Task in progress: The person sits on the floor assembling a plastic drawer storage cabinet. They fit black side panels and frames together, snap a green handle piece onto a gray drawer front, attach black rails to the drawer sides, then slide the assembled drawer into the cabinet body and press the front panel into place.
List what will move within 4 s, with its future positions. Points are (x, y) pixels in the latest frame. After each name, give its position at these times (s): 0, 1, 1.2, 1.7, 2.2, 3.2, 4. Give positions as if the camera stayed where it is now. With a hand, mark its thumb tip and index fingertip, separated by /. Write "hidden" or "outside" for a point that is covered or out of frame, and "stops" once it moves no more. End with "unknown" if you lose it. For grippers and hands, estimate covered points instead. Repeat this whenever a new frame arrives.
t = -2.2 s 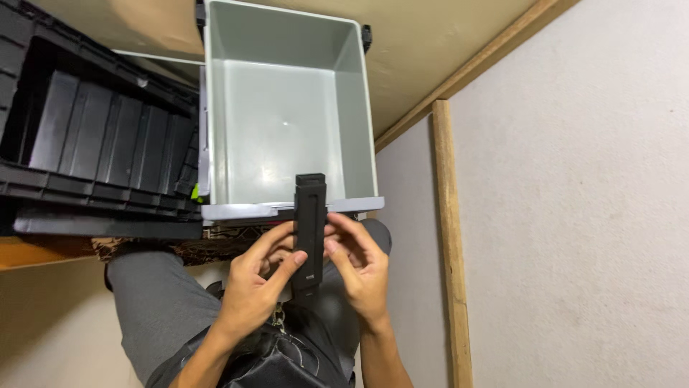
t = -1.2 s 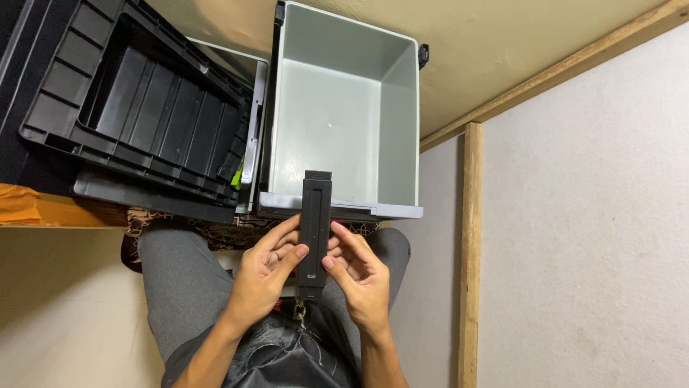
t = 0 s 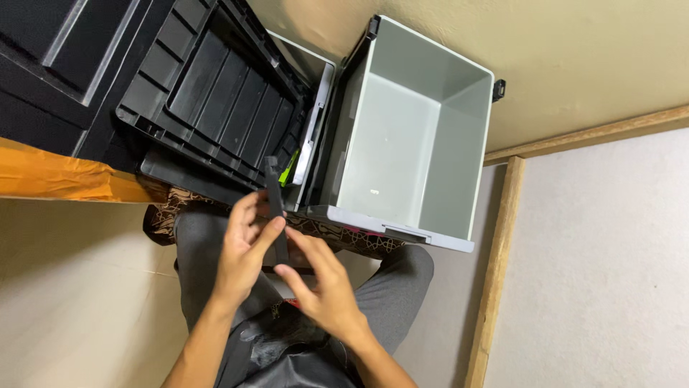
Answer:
black plastic support post: (277, 210) (277, 163) (274, 160) (286, 142) hidden hidden hidden
left hand: (280, 222)/(266, 192) (275, 176)/(267, 159) (276, 175)/(271, 159) (279, 164)/(279, 153) (354, 96)/(341, 84) (464, 79)/(469, 60) (498, 95)/(508, 81)
right hand: (279, 271)/(288, 229) (268, 210)/(279, 184) (267, 210)/(277, 183) (278, 228)/(284, 202) (437, 121)/(440, 106) (488, 100)/(494, 90) (494, 103)/(491, 91)

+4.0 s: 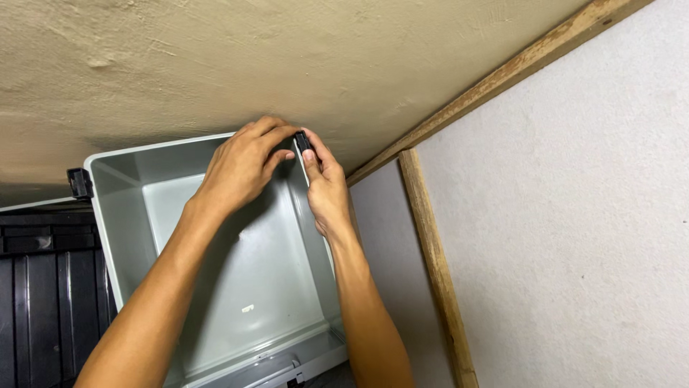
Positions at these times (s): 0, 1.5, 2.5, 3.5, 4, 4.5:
black plastic support post: (305, 145) (304, 148) (294, 150) (292, 154) (301, 156) (344, 242)
left hand: (292, 155)/(296, 130) (284, 155)/(296, 131) (301, 158)/(286, 130) (294, 157)/(281, 131) (289, 148)/(287, 123) (304, 235)/(306, 193)
right hand: (307, 150)/(303, 131) (299, 150)/(303, 131) (302, 171)/(296, 158) (293, 179)/(299, 154) (311, 191)/(317, 167) (365, 288)/(382, 258)

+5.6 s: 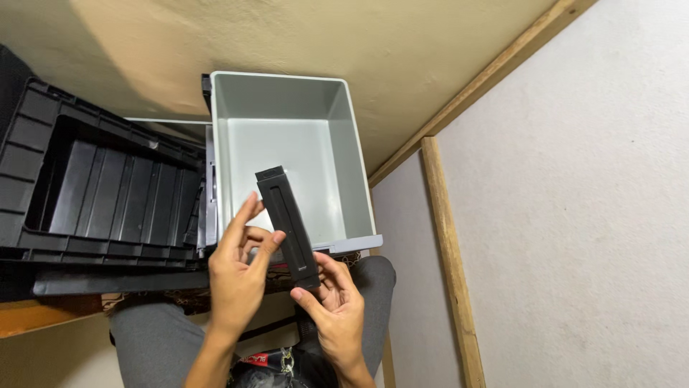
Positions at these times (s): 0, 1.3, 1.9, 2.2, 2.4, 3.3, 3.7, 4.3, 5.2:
black plastic support post: (287, 230) (185, 236) (157, 226) (162, 223) (166, 221) (178, 205) stops
left hand: (280, 236)/(253, 194) (187, 279)/(172, 250) (171, 254)/(154, 240) (173, 249)/(161, 234) (172, 251)/(166, 238) (164, 245)/(171, 233) (185, 213)/(194, 205) (207, 132)/(195, 117) (227, 140)/(199, 110)
right hand: (294, 291)/(310, 255) (187, 309)/(188, 280) (167, 275)/(170, 248) (177, 266)/(177, 245) (176, 267)/(175, 246) (187, 312)/(180, 288) (261, 258)/(253, 246) (236, 125)/(233, 106) (192, 100)/(196, 72)

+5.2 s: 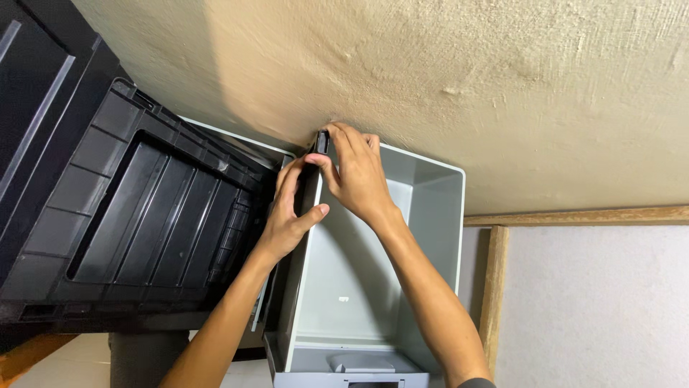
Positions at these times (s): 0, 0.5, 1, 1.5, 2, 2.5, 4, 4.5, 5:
black plastic support post: (317, 154) (314, 156) (333, 163) (336, 287) (317, 341) (322, 347) (278, 331) (236, 309) (233, 275)
left hand: (325, 209)/(304, 157) (324, 208)/(304, 158) (314, 214)/(288, 168) (301, 347)/(306, 297) outside/(300, 364) outside/(304, 373) outside/(270, 367) outside/(213, 344) (203, 328)/(215, 304)
right hand: (309, 157)/(325, 128) (309, 162)/(323, 131) (350, 171)/(362, 132) (409, 322)/(386, 246) outside/(342, 356) outside/(347, 359) outside/(285, 387) outside/(239, 360) (200, 359)/(221, 308)

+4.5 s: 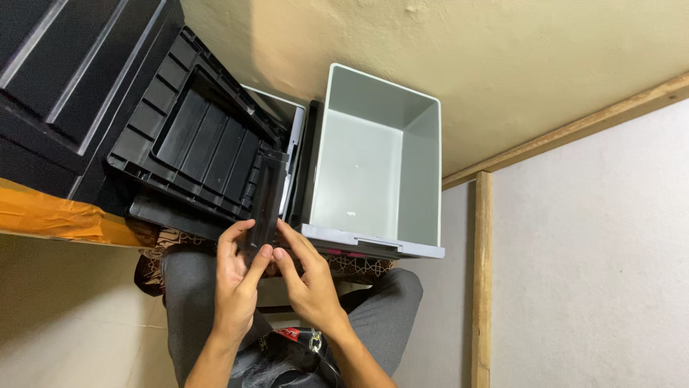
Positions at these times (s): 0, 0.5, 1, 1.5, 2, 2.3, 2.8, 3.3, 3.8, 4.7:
black plastic support post: (267, 208) (259, 198) (253, 182) (249, 183) (251, 182) (262, 182) (262, 182) (262, 182) hidden hidden
left hand: (267, 250)/(254, 223) (241, 225)/(249, 211) (244, 202)/(249, 190) (242, 201)/(246, 189) (238, 204)/(238, 195) (291, 225)/(287, 204) (312, 249)/(298, 225) (311, 233)/(305, 225) (347, 190)/(337, 193) (337, 180)/(325, 189)
right hand: (276, 253)/(278, 220) (243, 243)/(255, 207) (244, 221)/(252, 191) (247, 224)/(250, 196) (243, 242)/(249, 216) (298, 282)/(297, 260) (403, 267)/(415, 247) (351, 256)/(364, 232) (305, 244)/(331, 233) (297, 251)/(325, 243)

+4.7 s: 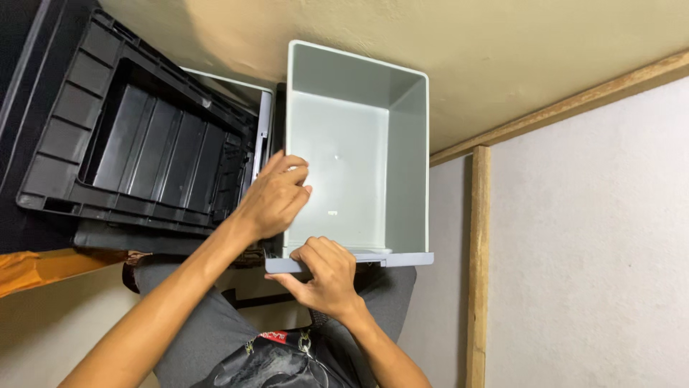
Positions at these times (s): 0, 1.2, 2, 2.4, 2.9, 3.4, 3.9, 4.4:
gray plastic drawer: (350, 157) (335, 154) (328, 150) (325, 147) (325, 154) (326, 154) (324, 149) (326, 158)
left hand: (310, 188)/(298, 197) (424, 255)/(439, 238) (415, 244)/(419, 237) (417, 248)/(423, 236) (417, 246)/(420, 236) (417, 246)/(421, 235) (427, 243)/(438, 214) (422, 286)/(389, 274)
right hand: (267, 273)/(299, 262) (411, 273)/(433, 252) (411, 270)/(426, 253) (432, 243)/(418, 249) (440, 247)/(426, 259) (436, 247)/(426, 253) (420, 269)/(417, 261) (406, 241)/(410, 260)

